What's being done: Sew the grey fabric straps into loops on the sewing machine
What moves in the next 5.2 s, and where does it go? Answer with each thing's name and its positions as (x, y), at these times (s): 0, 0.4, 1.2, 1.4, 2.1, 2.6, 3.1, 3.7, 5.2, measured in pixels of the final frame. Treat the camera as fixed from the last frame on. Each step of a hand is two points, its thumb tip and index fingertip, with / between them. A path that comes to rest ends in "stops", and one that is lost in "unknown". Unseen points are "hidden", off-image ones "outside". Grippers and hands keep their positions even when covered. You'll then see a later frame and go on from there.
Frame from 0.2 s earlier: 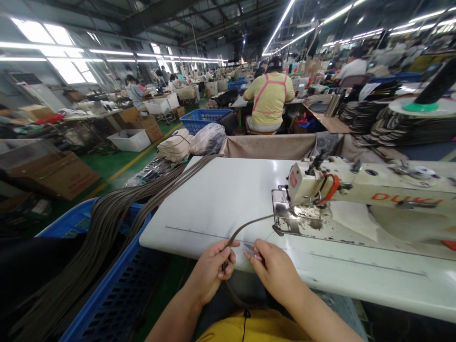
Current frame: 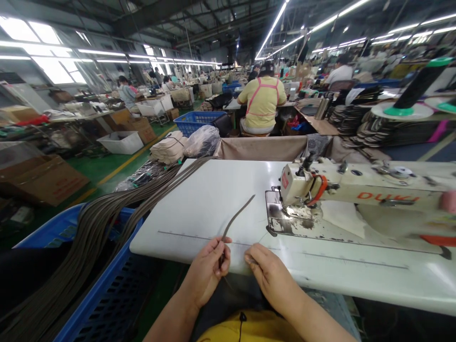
grey fabric strap: (221, 251) (268, 260) (295, 250) (294, 250) (292, 241) (289, 238) (289, 238) (289, 238) (287, 225)
small thread snips: (248, 252) (282, 274) (307, 273) (304, 268) (297, 253) (293, 249) (292, 254) stops
left hand: (225, 241)/(228, 240) (231, 214)/(235, 210) (265, 222)/(257, 199) (282, 234)/(277, 207) (281, 234)/(283, 214) (283, 233)/(284, 213) (282, 233)/(284, 214) (278, 226)/(277, 210) (272, 182)/(270, 183)
right hand: (247, 257)/(247, 268) (271, 269)/(273, 279) (304, 267)/(296, 247) (300, 262)/(293, 244) (296, 249)/(292, 234) (293, 247)/(290, 232) (294, 252)/(291, 234) (294, 254)/(291, 233) (294, 256)/(290, 235)

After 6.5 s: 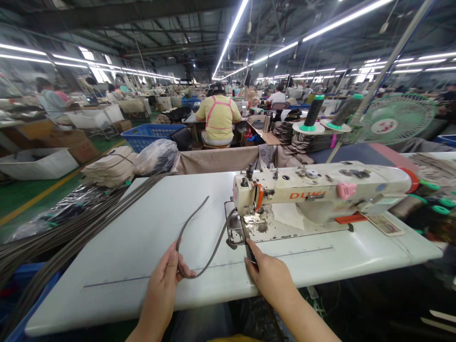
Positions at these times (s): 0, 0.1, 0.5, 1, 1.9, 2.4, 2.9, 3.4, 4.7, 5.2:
grey fabric strap: (212, 256) (214, 257) (217, 264) (210, 281) (207, 296) (223, 251) (225, 250) (212, 307) (219, 316) (223, 300)
small thread snips: (252, 258) (252, 258) (223, 258) (207, 263) (209, 269) (208, 268) (205, 272) (208, 266) (209, 265) (218, 258)
left hand: (176, 251)/(179, 240) (175, 256)/(179, 243) (187, 271)/(184, 252) (189, 285)/(187, 259) (193, 287)/(190, 260) (195, 288)/(191, 262) (197, 286)/(192, 261) (194, 278)/(193, 263) (198, 290)/(201, 267) (200, 287)/(202, 265)
right hand: (252, 259)/(249, 240) (252, 257)/(249, 241) (227, 263)/(227, 267) (203, 265)/(210, 273) (208, 273)/(212, 278) (207, 271)/(211, 276) (209, 273)/(212, 277) (209, 268)/(212, 274) (209, 268)/(213, 274) (219, 260)/(222, 265)

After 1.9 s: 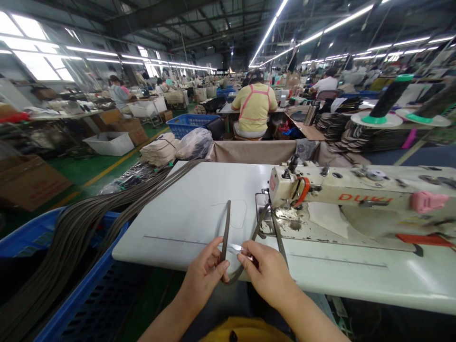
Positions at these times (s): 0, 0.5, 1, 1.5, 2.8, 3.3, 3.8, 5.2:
grey fabric strap: (237, 273) (254, 238) (256, 238) (241, 283) (248, 293) (252, 281) (264, 195) (283, 247)
small thread snips: (241, 250) (240, 248) (238, 251) (239, 247) (240, 246) (250, 243) (265, 249) hidden
left hand: (227, 261)/(223, 239) (229, 262)/(224, 240) (231, 261)/(225, 240) (229, 254)/(225, 241) (231, 264)/(233, 247) (233, 262)/(234, 246) (213, 183)/(209, 170) unknown
right hand: (240, 253)/(244, 258) (240, 251)/(242, 256) (242, 253)/(244, 258) (241, 249)/(243, 255) (241, 249)/(243, 255) (252, 245)/(253, 250) (267, 251)/(269, 258) (377, 168)/(367, 167)

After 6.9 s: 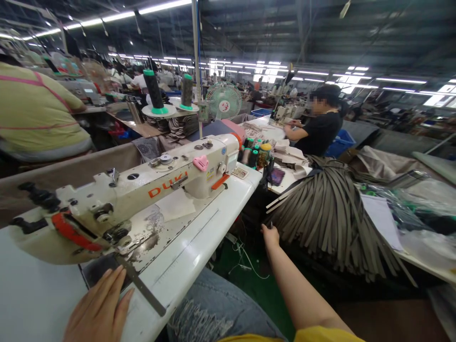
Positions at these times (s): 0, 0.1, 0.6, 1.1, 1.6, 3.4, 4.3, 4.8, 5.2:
grey fabric strap: (132, 275) (134, 276) (130, 270) (129, 271) (128, 267) (105, 259) (58, 228) (22, 276) (7, 323)
small thread snips: hidden (270, 224) (270, 220) (261, 231) (276, 215) hidden (252, 221) (253, 222) (248, 224)
grey fabric strap: hidden hidden (280, 210) (274, 214) (281, 204) (252, 216) (254, 214) (256, 214) (252, 214)
left hand: (130, 299)/(126, 270) (130, 299)/(127, 270) (131, 298)/(125, 269) (131, 297)/(127, 271) (130, 287)/(128, 268) (103, 264)/(109, 245) (104, 245)/(110, 230) (97, 263)/(103, 261) (102, 274)/(110, 268)

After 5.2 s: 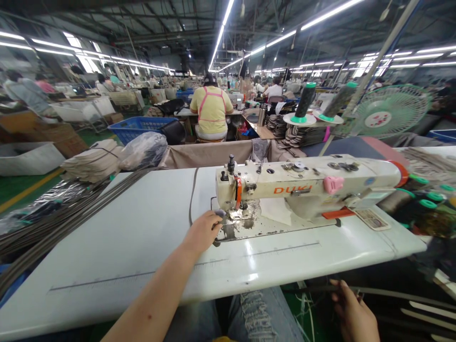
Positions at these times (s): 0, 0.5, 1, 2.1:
grey fabric strap: (190, 217) (205, 224) (196, 242) (171, 273)
small thread snips: (358, 297) (362, 296) (372, 302) (359, 294)
grey fabric strap: (375, 293) (382, 295) (390, 297) (376, 288)
left hand: (219, 224)/(223, 224) (231, 233)/(231, 226) (232, 248)/(236, 230) (237, 256)/(239, 239)
right hand: (339, 279)/(334, 280) (337, 279)/(339, 279) (347, 281)/(345, 281) (335, 278)/(338, 279)

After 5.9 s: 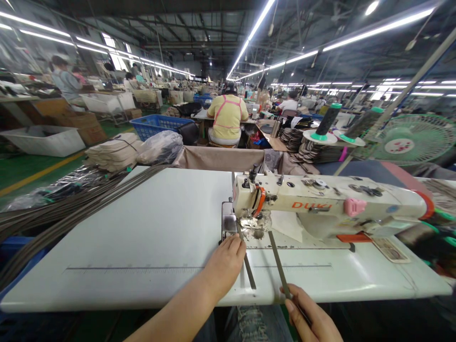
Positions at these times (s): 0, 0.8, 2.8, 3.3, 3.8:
grey fabric strap: (241, 242) (239, 229) hidden hidden hidden
small thread snips: (299, 309) (292, 305) (254, 269) (251, 268) (256, 263)
grey fabric strap: (284, 283) (278, 285) (244, 256) (243, 253) (243, 251)
right hand: (286, 302)/(281, 288) (280, 299)/(274, 287) (249, 267)/(245, 252) (247, 266)/(244, 250) (250, 259)/(248, 245)

